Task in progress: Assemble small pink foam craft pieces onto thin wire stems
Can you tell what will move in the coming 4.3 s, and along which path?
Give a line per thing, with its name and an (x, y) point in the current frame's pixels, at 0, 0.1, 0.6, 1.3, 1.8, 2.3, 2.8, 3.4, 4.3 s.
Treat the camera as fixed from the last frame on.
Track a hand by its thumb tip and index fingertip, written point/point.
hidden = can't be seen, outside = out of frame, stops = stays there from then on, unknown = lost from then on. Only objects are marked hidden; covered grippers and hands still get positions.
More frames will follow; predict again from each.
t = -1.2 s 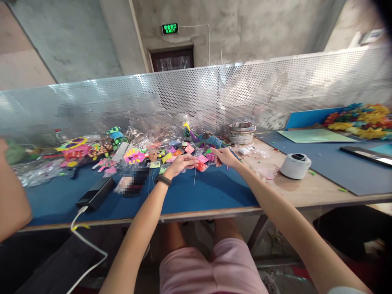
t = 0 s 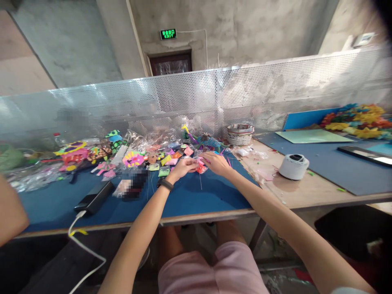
right hand: (202, 160)/(197, 157) (202, 160)/(197, 157) (202, 160)/(197, 159) (202, 161)/(202, 166) (201, 164)/(198, 161) (202, 161)/(200, 160) (203, 156)/(205, 165) (202, 162)/(199, 160) (202, 160)/(198, 159)

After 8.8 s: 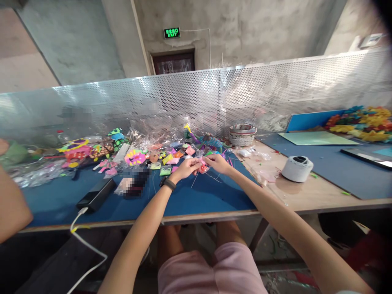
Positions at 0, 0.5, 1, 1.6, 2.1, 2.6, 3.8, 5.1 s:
right hand: (204, 158)/(209, 167) (204, 160)/(200, 158) (204, 162)/(199, 161) (203, 159)/(202, 163) (204, 159)/(208, 166) (205, 156)/(203, 159) (203, 160)/(203, 163) (206, 160)/(200, 159)

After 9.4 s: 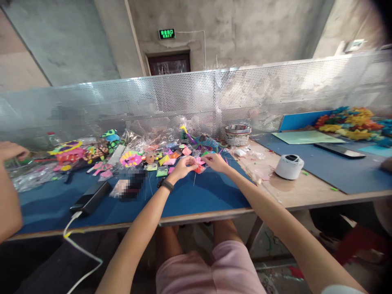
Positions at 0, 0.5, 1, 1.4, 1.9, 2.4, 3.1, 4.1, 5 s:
left hand: (199, 166)/(196, 163) (200, 167)/(196, 163) (197, 164)/(195, 164) (194, 160)/(193, 160) (196, 160)/(195, 161) (197, 162)/(198, 169) (194, 159)/(192, 165) (193, 158)/(192, 160) (200, 167)/(193, 164)
right hand: (203, 158)/(202, 162) (204, 158)/(203, 162) (201, 158)/(201, 163) (201, 155)/(201, 161) (202, 157)/(202, 162) (201, 160)/(205, 167) (197, 160)/(195, 164) (198, 162)/(201, 165) (199, 162)/(194, 163)

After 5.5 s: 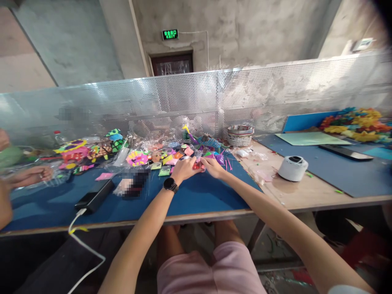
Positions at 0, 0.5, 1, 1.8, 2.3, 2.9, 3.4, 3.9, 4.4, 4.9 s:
left hand: (204, 170)/(196, 164) (204, 169)/(197, 163) (203, 168)/(195, 163) (201, 168)/(196, 163) (201, 168)/(199, 161) (198, 163)/(195, 156) (197, 160)/(194, 161) unknown
right hand: (202, 159)/(201, 167) (201, 158)/(201, 163) (200, 159)/(197, 159) (199, 160)/(198, 163) (198, 161)/(199, 164) (198, 161)/(197, 165) (200, 161)/(200, 167) (200, 160)/(202, 166) (200, 160)/(204, 169) (200, 160)/(204, 169)

